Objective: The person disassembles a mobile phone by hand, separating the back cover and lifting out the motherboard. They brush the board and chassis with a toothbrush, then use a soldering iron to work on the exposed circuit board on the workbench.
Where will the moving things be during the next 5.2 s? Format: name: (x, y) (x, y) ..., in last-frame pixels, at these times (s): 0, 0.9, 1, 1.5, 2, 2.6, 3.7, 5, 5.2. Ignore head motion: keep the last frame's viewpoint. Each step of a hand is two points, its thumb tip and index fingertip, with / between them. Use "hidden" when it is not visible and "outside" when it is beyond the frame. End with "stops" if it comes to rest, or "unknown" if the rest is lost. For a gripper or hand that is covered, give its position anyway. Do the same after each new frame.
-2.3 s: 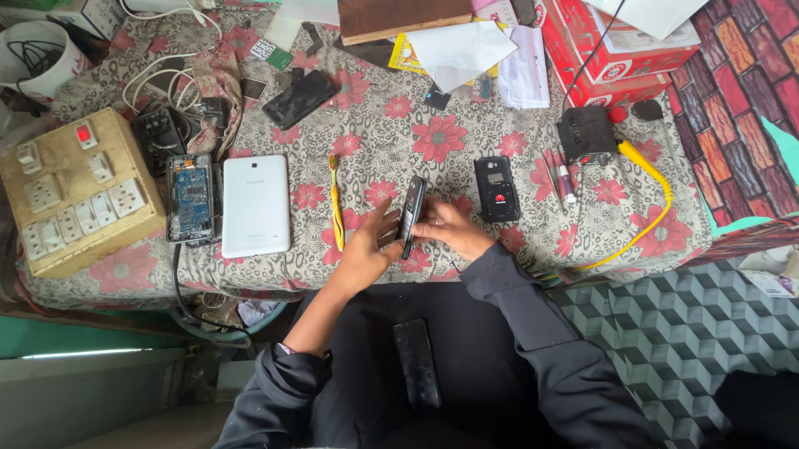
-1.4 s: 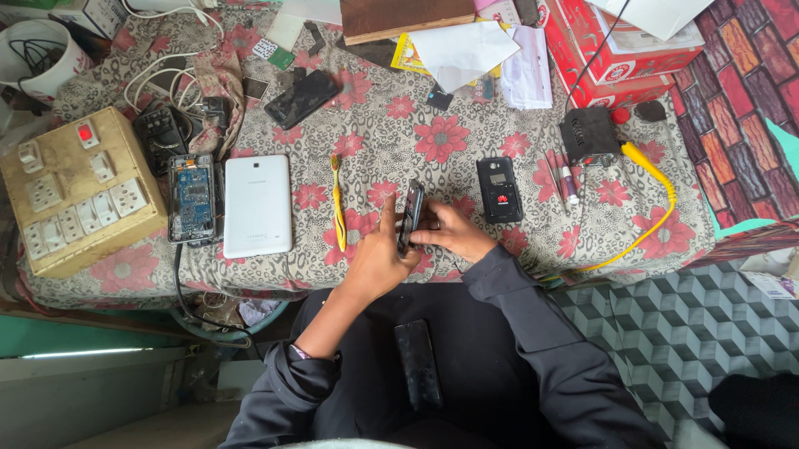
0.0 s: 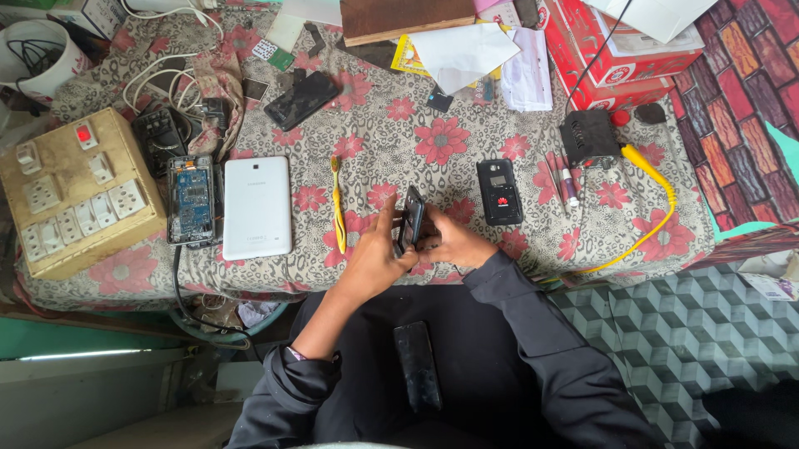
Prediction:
black smartphone without back cover: (411, 221) (419, 214) (421, 214) (409, 216) (391, 215) (386, 205) stops
left hand: (412, 252)/(390, 190) (427, 245)/(399, 188) (431, 243)/(401, 185) (396, 231)/(392, 207) (375, 231)/(378, 218) (364, 216)/(375, 199) stops
right hand: (417, 257)/(407, 209) (412, 259)/(414, 220) (411, 257)/(415, 219) (420, 241)/(406, 221) (407, 228)/(406, 207) (425, 222)/(417, 200) (416, 220)/(409, 213) stops

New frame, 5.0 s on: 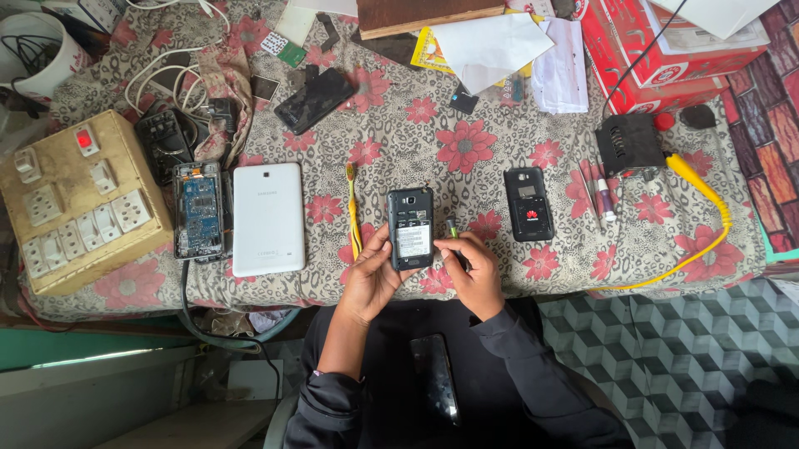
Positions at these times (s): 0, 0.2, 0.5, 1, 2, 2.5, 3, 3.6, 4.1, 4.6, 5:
black smartphone without back cover: (411, 228) (411, 228) (411, 230) (413, 230) (420, 235) (423, 244) (417, 238) (419, 240) (420, 243) stops
small green and black screwdriver: (456, 241) (456, 241) (455, 242) (440, 251) (473, 236) (455, 234) (463, 239) (483, 296) (481, 304) (481, 301) (478, 298)
left hand: (387, 244)/(398, 219) (387, 244)/(399, 219) (387, 247)/(398, 220) (388, 247)/(401, 221) (395, 251)/(407, 228) (394, 256)/(408, 234) (391, 253)/(400, 227) (393, 254)/(407, 231) stops
right hand: (444, 251)/(438, 242) (443, 250)/(437, 242) (443, 251)/(437, 244) (419, 282)/(421, 256) (452, 248)/(449, 225) (447, 250)/(444, 220) (458, 256)/(479, 201) (477, 301)/(514, 297) (484, 311)/(512, 326) (481, 306)/(507, 321) (478, 303)/(505, 319)

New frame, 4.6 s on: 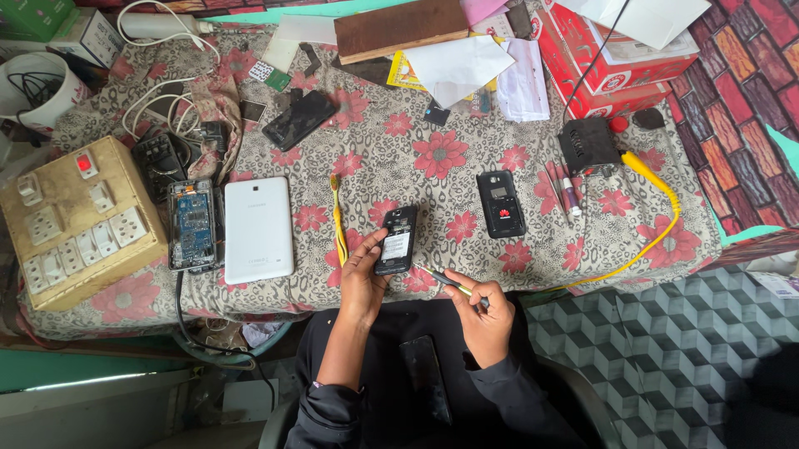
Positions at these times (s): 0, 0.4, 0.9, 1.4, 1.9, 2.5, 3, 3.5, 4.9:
small green and black screwdriver: (452, 283) (449, 280) (442, 278) (433, 276) (444, 285) (439, 282) (459, 272) (470, 250) (462, 258)
left hand: (375, 247)/(385, 232) (373, 248)/(386, 232) (381, 249)/(390, 233) (387, 255)/(396, 238) (384, 252)/(394, 237) (387, 252)/(397, 236) (388, 245)/(384, 223) (405, 258)/(380, 222) (416, 258)/(401, 243)
right hand: (452, 288)/(476, 300) (449, 285)/(474, 297) (444, 287)/(445, 270) (427, 281)/(420, 269) (445, 292)/(444, 277) (441, 291)/(438, 275) (461, 279)/(457, 263) (471, 252)/(467, 238) (468, 271)/(460, 257)

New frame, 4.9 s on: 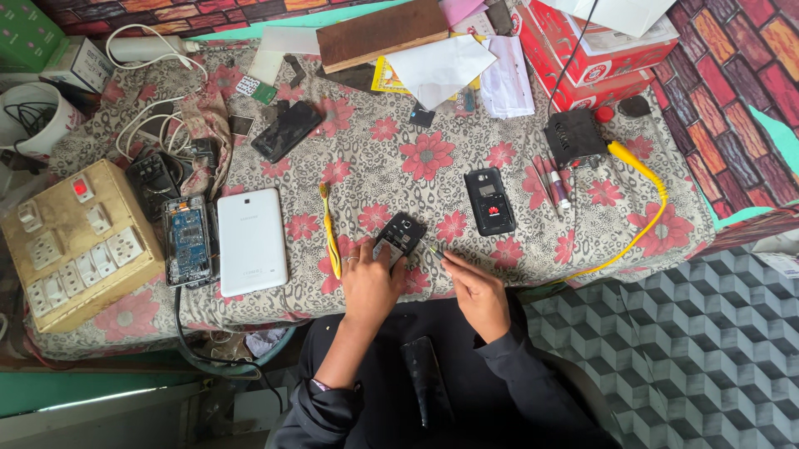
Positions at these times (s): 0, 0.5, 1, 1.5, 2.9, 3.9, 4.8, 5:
black smartphone without back cover: (395, 242) (394, 243) (388, 242) (390, 245) (410, 277) (405, 254) stops
small green and black screwdriver: (446, 258) (444, 250) (440, 248) (444, 249) (436, 249) stops
left hand: (402, 261)/(386, 247) (401, 265)/(386, 246) (400, 264)/(383, 247) (401, 266)/(380, 245) (414, 282)/(408, 256) (415, 278)/(403, 220) (410, 286)/(396, 233) (410, 284)/(395, 229)
right hand: (452, 271)/(444, 258) (453, 261)/(443, 241) (447, 261)/(431, 247) (444, 256)/(434, 240) (418, 270)/(410, 231) (418, 278)/(409, 218) (416, 280)/(408, 228) (416, 279)/(406, 226)

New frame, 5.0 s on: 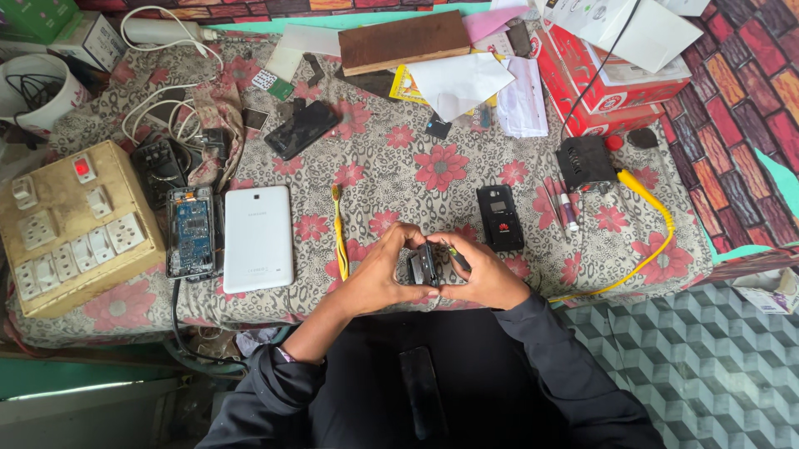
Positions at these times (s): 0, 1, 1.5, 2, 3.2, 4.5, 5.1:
small green and black screwdriver: (458, 258) (454, 253) (454, 251) (457, 255) (461, 255) (476, 247) (469, 259)
left hand: (433, 296)/(422, 240) (431, 292)/(419, 239) (426, 294)/(425, 264) (421, 296)/(437, 266) (432, 294)/(440, 278) (436, 305)/(416, 238) (408, 283)/(413, 246)
right hand: (436, 291)/(430, 237) (436, 288)/(427, 235) (437, 289)/(424, 236) (440, 290)/(430, 238) (440, 290)/(430, 235) (462, 277)/(445, 224) (444, 264)/(457, 260)

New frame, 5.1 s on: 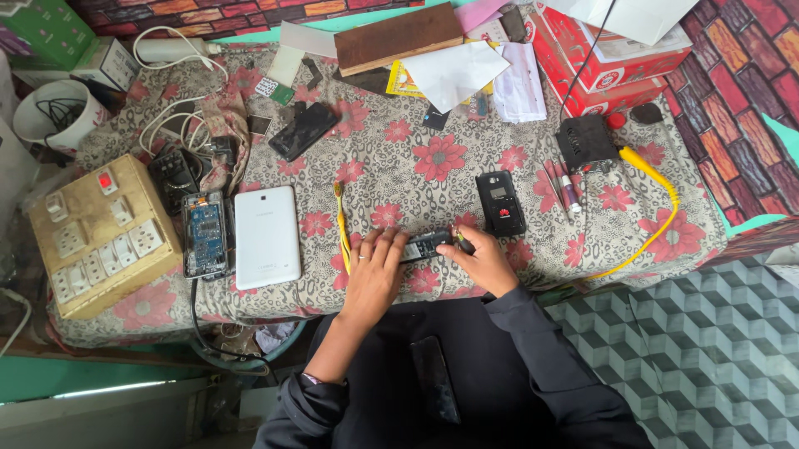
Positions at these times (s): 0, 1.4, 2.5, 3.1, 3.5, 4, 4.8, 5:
black smartphone without back cover: (415, 247) (419, 239) (407, 261) (380, 256) (382, 245) (385, 241) stops
small green and black screwdriver: (463, 243) (466, 232) (453, 235) (392, 212) (424, 238) (410, 307) (398, 307) (398, 307)
left hand: (402, 268)/(404, 231) (438, 254)/(440, 229) (388, 271)/(389, 272) (368, 281)/(369, 256) (380, 271)/(367, 234) (383, 258)/(396, 221) (386, 249)/(400, 226) (386, 249)/(400, 226)
right hand: (439, 249)/(452, 245) (450, 239)/(458, 243) (433, 240)/(429, 238) (374, 219)/(371, 218) (409, 238)/(408, 226) (407, 319)/(408, 282) (397, 321)/(394, 284) (397, 322)/(392, 286)

